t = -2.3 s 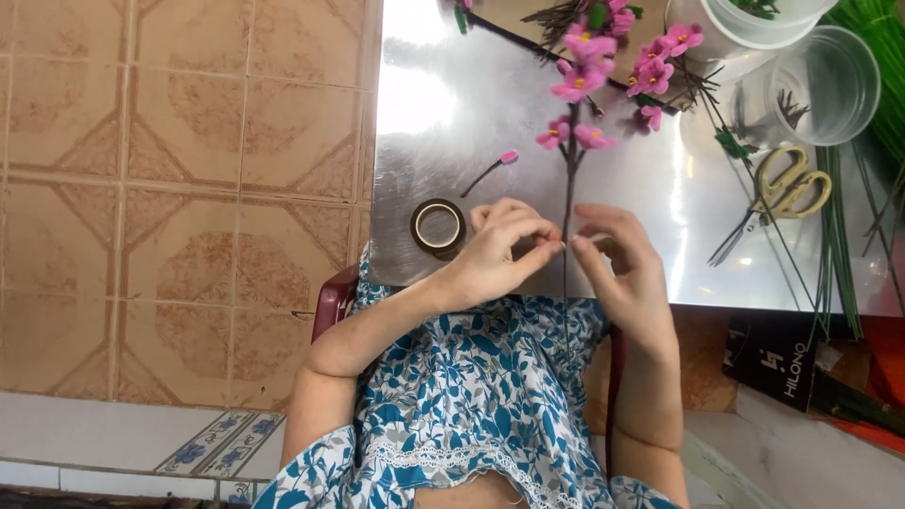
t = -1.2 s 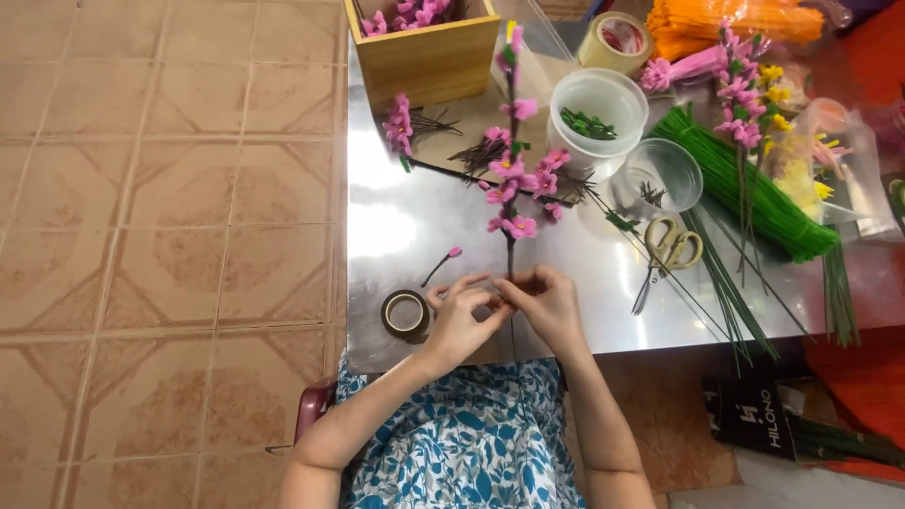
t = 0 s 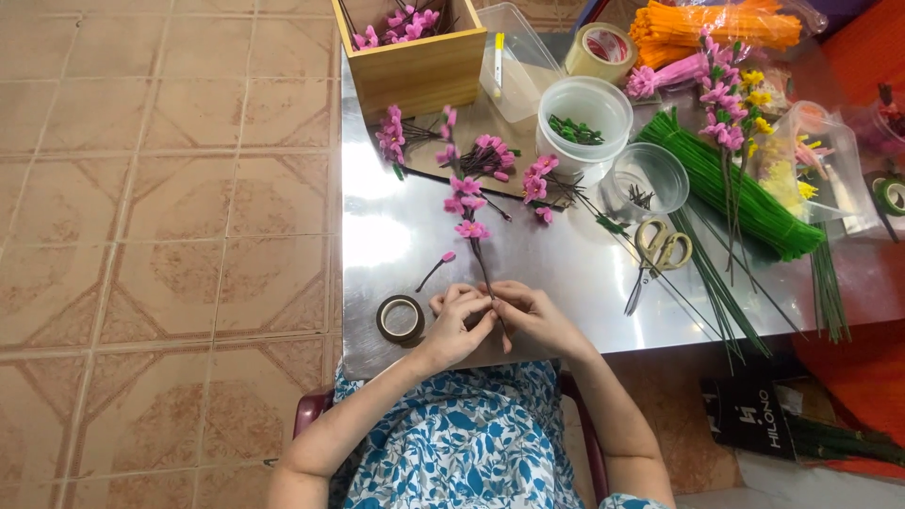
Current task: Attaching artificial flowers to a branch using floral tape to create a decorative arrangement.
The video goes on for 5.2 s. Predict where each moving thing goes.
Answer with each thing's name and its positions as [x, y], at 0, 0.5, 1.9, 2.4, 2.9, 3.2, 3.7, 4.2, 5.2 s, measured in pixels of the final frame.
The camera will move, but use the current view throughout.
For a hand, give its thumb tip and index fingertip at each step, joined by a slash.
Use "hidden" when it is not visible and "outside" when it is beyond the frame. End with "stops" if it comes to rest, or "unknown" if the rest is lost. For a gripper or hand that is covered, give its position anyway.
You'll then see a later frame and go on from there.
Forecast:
artificial branch with pink blossoms: [471, 223] [482, 224] [482, 225] [489, 225] [516, 207] [520, 214] [522, 208] [542, 204] [501, 188]
left hand: [496, 315]/[504, 308] [493, 320]/[490, 312] [506, 325]/[502, 326] [508, 317]/[497, 324] [498, 310]/[502, 309] [505, 318]/[504, 314] [504, 312]/[501, 313] [497, 310]/[501, 315] [498, 309]/[493, 298]
right hand: [496, 302]/[483, 287] [490, 308]/[485, 292] [496, 307]/[491, 287] [496, 297]/[515, 292] [496, 305]/[485, 280] [498, 302]/[487, 287] [496, 296]/[503, 289] [492, 291]/[509, 258] [490, 276]/[490, 267]

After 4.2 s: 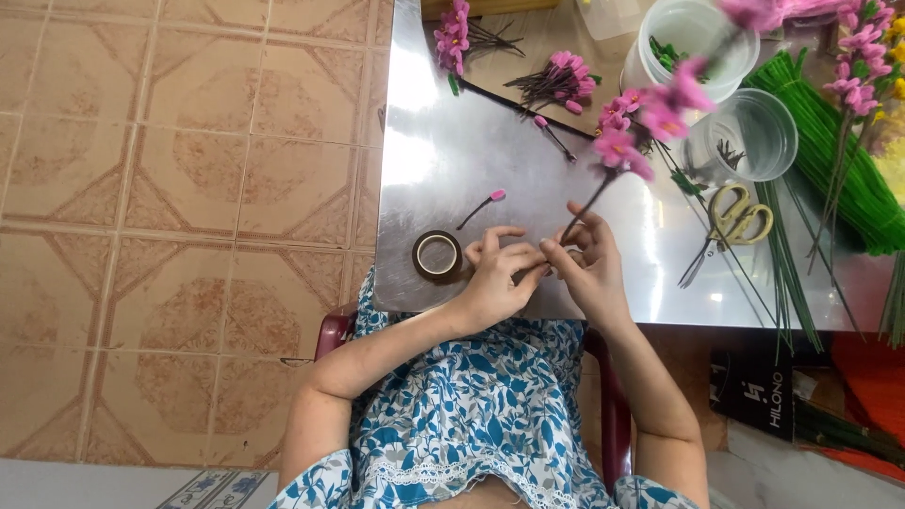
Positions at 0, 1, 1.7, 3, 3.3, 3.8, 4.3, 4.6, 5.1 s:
artificial branch with pink blossoms: [625, 153] [582, 126] [591, 129] [590, 118] [586, 113] [574, 122] [546, 117] [586, 109] [604, 114]
left hand: [545, 265]/[549, 270] [550, 266]/[546, 253] [547, 264]/[552, 271] [542, 250]/[543, 242] [546, 255]/[544, 249] [546, 260]/[539, 252] [548, 265]/[547, 260] stops
right hand: [544, 244]/[568, 209] [544, 227]/[546, 217] [527, 233]/[550, 233] [547, 233]/[546, 216] [545, 234]/[546, 221] [544, 230]/[552, 227] [533, 225]/[551, 228] [545, 219]/[553, 230] [551, 256]/[535, 229]

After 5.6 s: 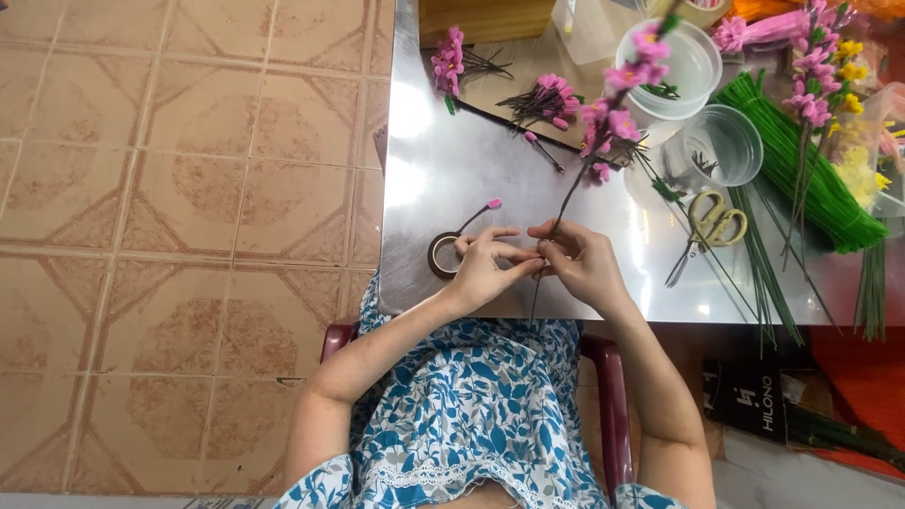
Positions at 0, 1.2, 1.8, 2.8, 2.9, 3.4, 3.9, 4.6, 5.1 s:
artificial branch with pink blossoms: [602, 133] [586, 105] [523, 112] [620, 126] [581, 115] [583, 128] [614, 124] [648, 134] [689, 172]
roll of brown floral tape: [448, 256] [449, 259] [455, 259] [456, 259] [457, 259] [462, 257] [469, 259] [465, 256] [462, 256]
left hand: [539, 265]/[537, 258] [542, 263]/[527, 265] [542, 272]/[537, 270] [533, 261]/[527, 259] [536, 263]/[527, 261] [538, 268]/[534, 270] [536, 275]/[536, 271] [532, 276]/[524, 272] [538, 278]/[523, 270]
right hand: [537, 244]/[531, 230] [531, 234]/[552, 230] [522, 223]/[548, 232] [529, 240]/[533, 229] [527, 240]/[535, 231] [530, 245]/[556, 246] [534, 270]/[529, 245] [542, 258]/[546, 244] [533, 247]/[549, 246]

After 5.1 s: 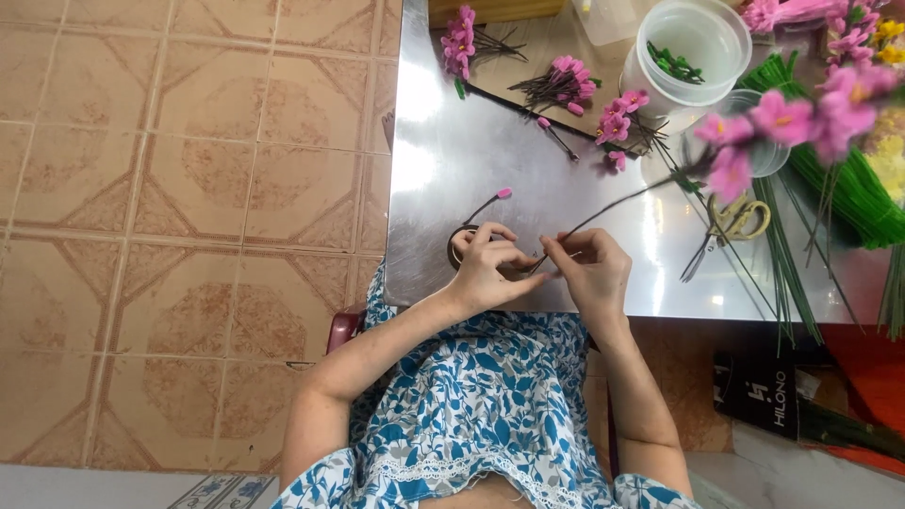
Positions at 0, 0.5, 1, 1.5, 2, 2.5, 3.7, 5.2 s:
artificial branch with pink blossoms: [711, 163] [688, 136] [597, 93] [555, 150] [598, 149] [690, 270] [593, 184] [579, 192]
roll of brown floral tape: [470, 247] [472, 249] [473, 248] [472, 247] [476, 245] [477, 245] [485, 244] [490, 242]
right hand: [543, 239]/[560, 238] [534, 242]/[563, 254] [528, 244]/[551, 245] [537, 249]/[529, 234] [552, 239]/[554, 233] [543, 245]/[565, 250] [551, 250]/[545, 239] [541, 259]/[540, 246]

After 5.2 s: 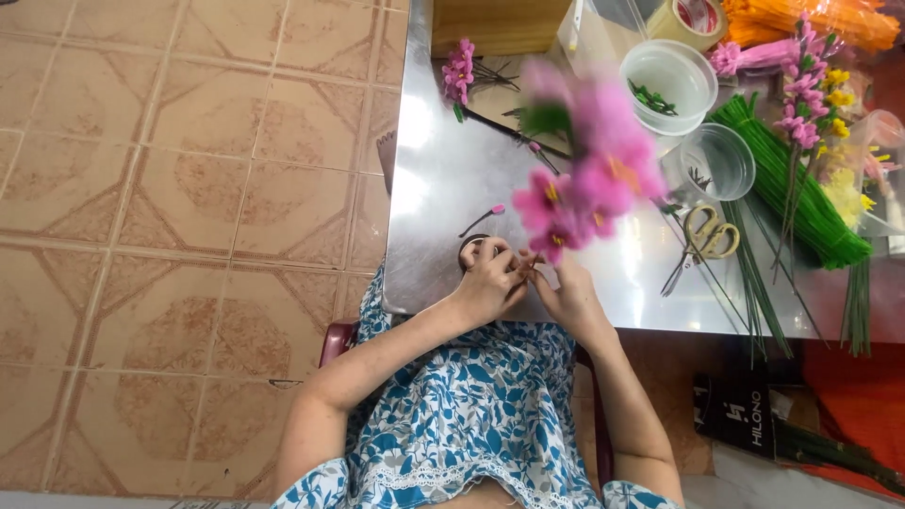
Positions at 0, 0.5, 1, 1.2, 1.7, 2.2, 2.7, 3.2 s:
artificial branch with pink blossoms: [563, 209] [567, 171] [691, 127] [643, 195] [706, 129] [726, 139] [608, 80] [593, 112]
right hand: [528, 271]/[528, 258] [536, 247]/[532, 246] [531, 248]/[548, 243] [535, 248]/[556, 247] [521, 262]/[536, 224] [536, 245]/[543, 237] [526, 248]/[540, 241] [522, 246]/[538, 226]

